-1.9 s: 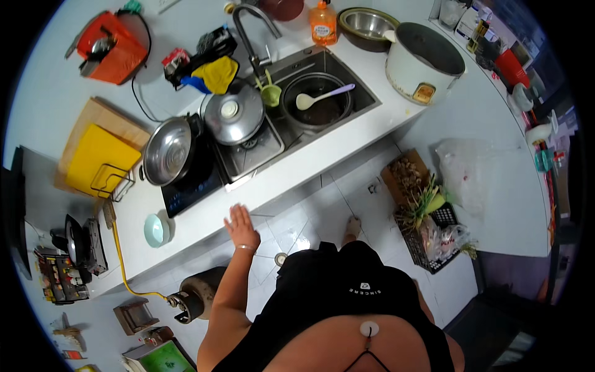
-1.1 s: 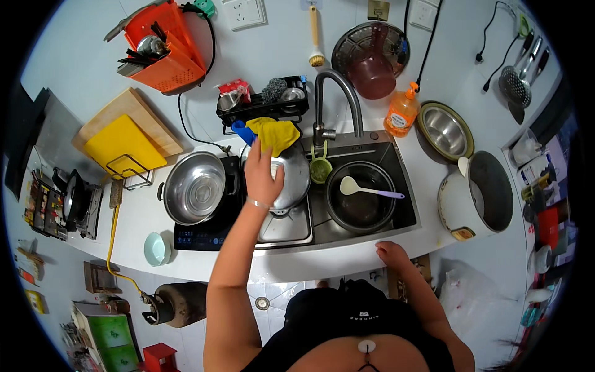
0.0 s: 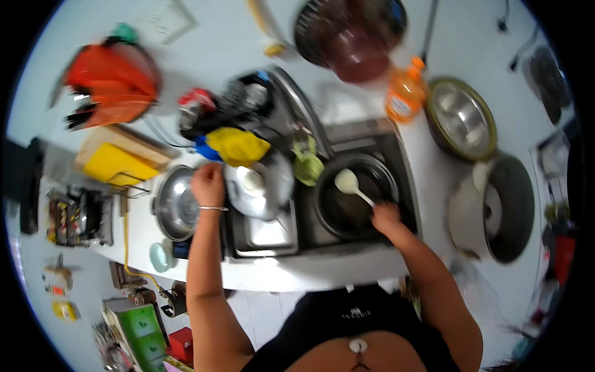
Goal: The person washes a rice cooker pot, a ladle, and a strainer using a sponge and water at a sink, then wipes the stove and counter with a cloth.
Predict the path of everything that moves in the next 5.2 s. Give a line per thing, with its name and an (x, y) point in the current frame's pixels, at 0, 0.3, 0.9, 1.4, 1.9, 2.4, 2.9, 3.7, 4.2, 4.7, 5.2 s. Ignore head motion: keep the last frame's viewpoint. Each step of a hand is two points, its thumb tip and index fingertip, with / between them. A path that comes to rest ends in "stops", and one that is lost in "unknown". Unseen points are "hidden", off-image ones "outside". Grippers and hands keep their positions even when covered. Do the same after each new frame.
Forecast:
black rice cooker inner pot: (357, 196) (357, 196) (354, 198) (343, 203) (363, 195) (347, 188) (335, 217) (359, 200) (358, 202) (364, 200) (361, 198)
cream ladle with purple handle: (363, 196) (353, 205) stops
round metal lid: (258, 182) (258, 182) (258, 182) (258, 182) (258, 182) (258, 182) (258, 182) (258, 182) (258, 182) (255, 172) (255, 164)
left hand: (216, 166)/(216, 164) (304, 228)/(303, 220) (328, 222)/(328, 221) (308, 224)/(307, 221) (311, 216)/(311, 215) (278, 222)/(286, 207) (273, 250)/(279, 240) (333, 225)/(333, 224) (319, 226)/(317, 224) (244, 200)/(252, 199) (249, 189)/(256, 192)
right hand: (375, 214)/(376, 211) (355, 227)/(357, 220) (403, 213)/(401, 208) (407, 219)/(407, 215) (390, 198)/(393, 187) (376, 209)/(399, 182) (369, 231)/(381, 208) (392, 204)/(394, 192) (395, 207)/(397, 204) (396, 209)/(397, 212) (397, 202)/(398, 200)

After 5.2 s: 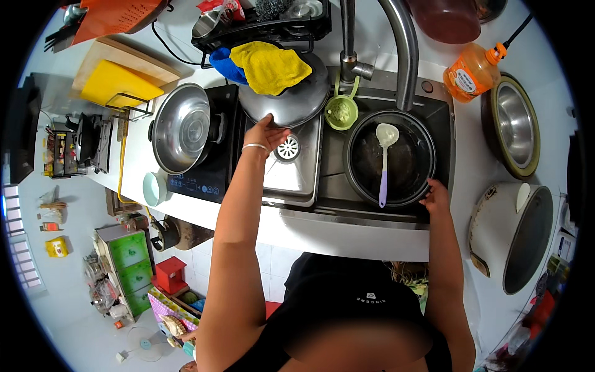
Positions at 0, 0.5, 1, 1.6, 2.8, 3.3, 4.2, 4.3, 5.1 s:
cream ladle with purple handle: (385, 164) (385, 164) (386, 170) (375, 173) (365, 157) (375, 150) (368, 178) (369, 177) (362, 177)
blue sponge: hidden hidden (390, 149) (380, 142) (392, 155) (364, 164) (378, 148) (380, 145) (392, 152)
left hand: (269, 118)/(276, 122) (287, 144)/(282, 130) (381, 187)/(386, 168) (375, 187)/(377, 181) (360, 179)/(362, 162) (359, 179)/(357, 172) (350, 204)/(355, 184) (350, 204)/(355, 183) (364, 197)/(360, 180)
right hand: (428, 179)/(428, 177) (407, 181)/(420, 165) (399, 151)/(399, 145) (384, 149)/(383, 142) (394, 166)/(394, 165) (364, 166)/(360, 157) (392, 140)/(385, 141) (394, 139)/(387, 138) (399, 143)/(396, 147)

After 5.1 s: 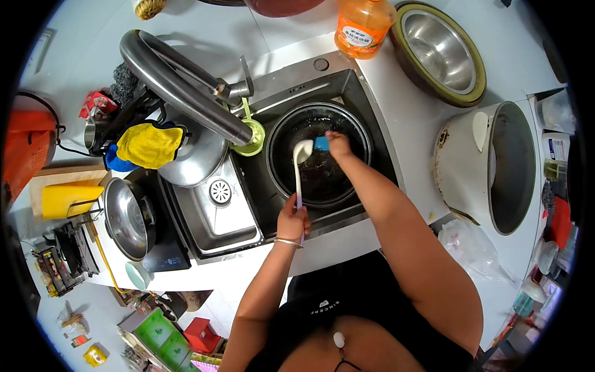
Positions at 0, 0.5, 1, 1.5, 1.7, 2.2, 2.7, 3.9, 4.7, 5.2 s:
cream ladle with purple handle: (298, 186) (303, 179) (297, 167) (301, 191) (268, 207) (230, 228) (225, 223) stops
blue sponge: (322, 143) (310, 146) (296, 178) (338, 177) (337, 174) (339, 180) (333, 171) hidden (317, 190) hidden
left hand: (305, 208)/(296, 192) (315, 191)/(310, 188) (277, 155)/(299, 174) (289, 228)/(288, 201) (273, 246)/(258, 232) (231, 246)/(233, 244) (292, 194)/(263, 182) (298, 197)/(279, 188) (297, 192)/(276, 185) (297, 178)/(276, 178)
right hand: (324, 131)/(324, 136) (305, 162)/(300, 157) (296, 178)/(288, 176) (351, 178)/(339, 171) (346, 177)/(337, 172) (343, 179)/(338, 175) (346, 179)/(340, 177) (287, 161)/(285, 160) (322, 193)/(317, 190) (308, 190)/(317, 192)

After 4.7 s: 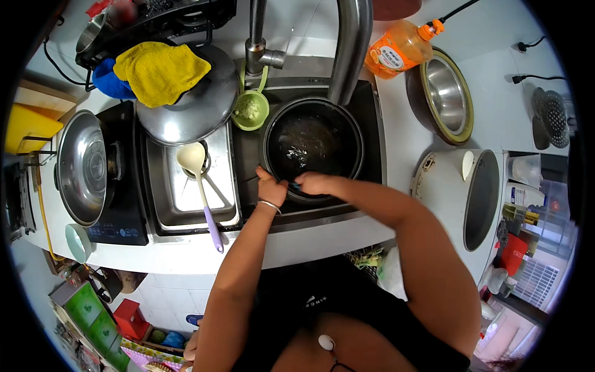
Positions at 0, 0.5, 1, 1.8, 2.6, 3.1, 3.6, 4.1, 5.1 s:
blue sponge: (297, 184) hidden hidden (323, 112) (309, 131) (301, 141) (293, 148) (310, 113) (262, 152)
left hand: (281, 180)/(261, 167) (289, 165)/(263, 161) (286, 174)/(266, 160) (286, 177)/(266, 164) (284, 177)/(263, 163) stops
right hand: (302, 188)/(295, 185) (292, 181)/(296, 186) (334, 190)/(345, 175) (343, 137)/(330, 120) (345, 186)/(353, 169) (302, 149)/(306, 138) (302, 153)/(298, 143) (317, 109)/(319, 110) (267, 149)/(264, 136)

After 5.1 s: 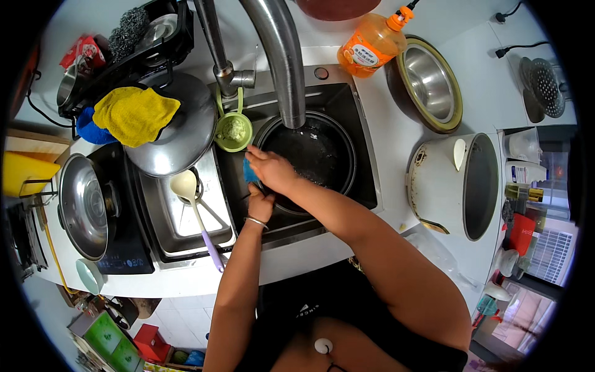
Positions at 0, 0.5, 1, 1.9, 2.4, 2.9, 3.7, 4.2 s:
blue sponge: (250, 170) (311, 125) (314, 138) (302, 219) hidden hidden (296, 170) (307, 150)
left hand: (272, 192)/(257, 181) (273, 192)/(259, 184) (273, 193)/(259, 184) (254, 175)/(267, 178) (261, 182)/(263, 182) stops
right hand: (254, 167)/(249, 155) (324, 116)/(325, 111) (313, 159)/(310, 149) (318, 223)/(311, 223) (321, 152)/(321, 149) (282, 183)/(270, 174) (303, 172)/(299, 158) (311, 158)/(308, 151)

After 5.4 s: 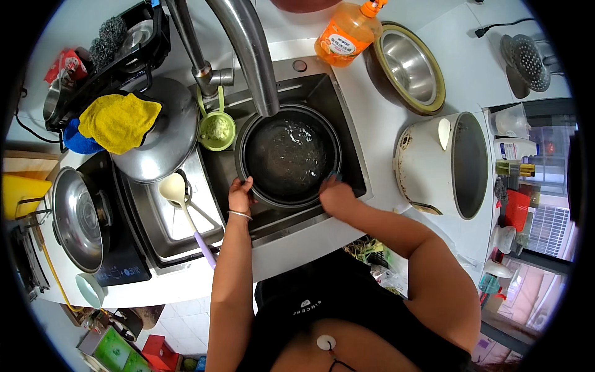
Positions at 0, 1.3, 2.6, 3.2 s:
black rice cooker inner pot: (288, 155) (288, 157) (276, 156) (263, 146)
blue sponge: (336, 178) hidden (314, 158) hidden
left hand: (250, 175)/(250, 178) (251, 176)/(251, 179) (255, 160)/(252, 158) (345, 167)/(339, 168)
right hand: (326, 195)/(327, 183) (276, 181)/(273, 182) (318, 151)/(312, 152) (260, 168)/(248, 175)

